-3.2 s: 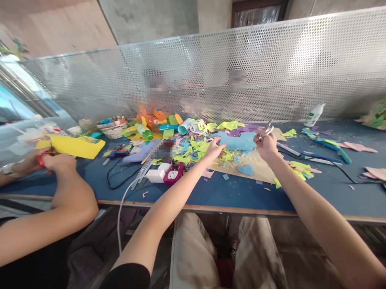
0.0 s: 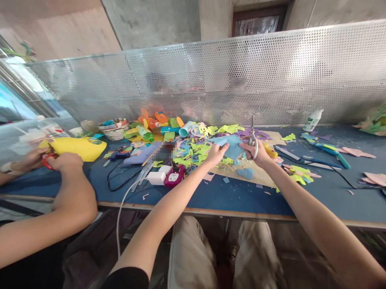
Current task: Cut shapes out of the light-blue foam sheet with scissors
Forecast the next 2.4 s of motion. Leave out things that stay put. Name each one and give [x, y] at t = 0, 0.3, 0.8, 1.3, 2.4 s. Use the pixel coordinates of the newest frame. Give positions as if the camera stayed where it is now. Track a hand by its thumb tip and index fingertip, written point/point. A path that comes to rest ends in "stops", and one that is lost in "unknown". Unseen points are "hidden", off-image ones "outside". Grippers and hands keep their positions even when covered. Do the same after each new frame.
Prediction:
light-blue foam sheet: [230, 147] [228, 144] [227, 149] [222, 147] [222, 146]
metal scissors: [253, 140] [251, 139] [246, 144] [243, 148] [243, 149]
right hand: [240, 145]/[245, 139] [239, 146]/[245, 141] [240, 151]/[244, 142] [237, 152]/[238, 149] [240, 150]/[242, 151]

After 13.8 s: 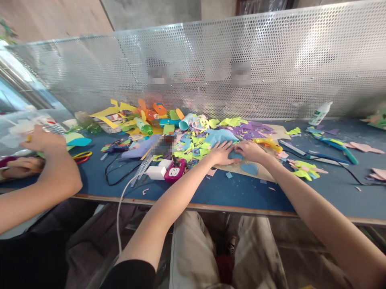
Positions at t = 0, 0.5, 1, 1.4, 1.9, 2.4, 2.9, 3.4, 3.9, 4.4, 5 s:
light-blue foam sheet: [221, 139] [221, 139] [222, 139] [223, 138] [224, 137] [246, 132] [248, 109] [239, 134] [238, 138] [238, 138] [214, 140]
left hand: [240, 160]/[237, 145] [240, 160]/[237, 145] [240, 157]/[240, 154] [235, 145]/[235, 147] [239, 143]/[236, 137] [237, 141]/[236, 145] [226, 132]/[210, 123] [215, 130]/[218, 134] [223, 138]/[224, 139] [221, 132]/[220, 137] [203, 129]/[200, 126]
right hand: [237, 151]/[237, 152] [243, 146]/[243, 148] [245, 144]/[246, 142] [245, 143]/[246, 144] [242, 144]/[246, 148] [262, 126]/[260, 129] [267, 106]/[268, 103] [261, 127]/[261, 127] unknown

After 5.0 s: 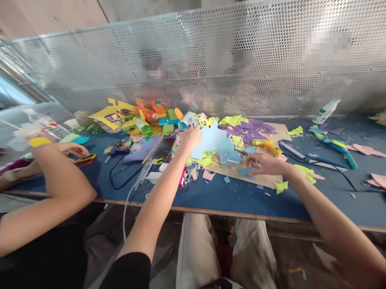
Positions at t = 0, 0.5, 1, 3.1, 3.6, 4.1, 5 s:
light-blue foam sheet: [213, 144] [213, 144] [214, 143] [227, 154] stops
small blue foam heart: [246, 170] [248, 167] [248, 153] [240, 149] [240, 149] [241, 149] [242, 148]
left hand: [202, 134]/[199, 130] [232, 165]/[234, 160] [231, 162]/[234, 160] [240, 178]/[245, 171] [227, 179]/[228, 179] [242, 178]/[241, 180] [250, 189]/[245, 186]
right hand: [250, 175]/[247, 165] [251, 170]/[253, 168] [253, 154]/[250, 153] [242, 151]/[246, 155] [240, 151]/[243, 155] unknown

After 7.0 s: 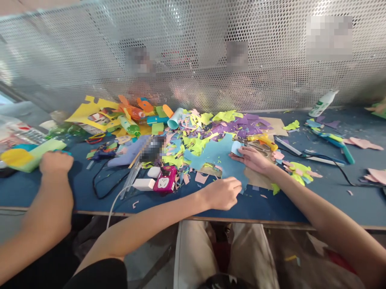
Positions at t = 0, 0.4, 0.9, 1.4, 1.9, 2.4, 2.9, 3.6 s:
light-blue foam sheet: [221, 157] [221, 157] [228, 160] [225, 159] [227, 161] stops
small blue foam heart: [237, 149] [236, 149] [234, 163] [230, 164] [232, 161] [235, 162] [234, 164] hidden
left hand: [237, 196]/[239, 193] [233, 193]/[243, 188] [225, 165]/[226, 164] [238, 174]/[229, 177] [221, 155]/[223, 148] [217, 149]/[221, 150] [212, 147]/[217, 151] [224, 175]/[223, 177]
right hand: [239, 149]/[240, 152] [238, 151]/[241, 154] [237, 164]/[241, 168] [235, 165]/[237, 161] [236, 162]/[238, 155] [240, 162]/[243, 155] [239, 167]/[236, 155] [246, 159]/[241, 146]

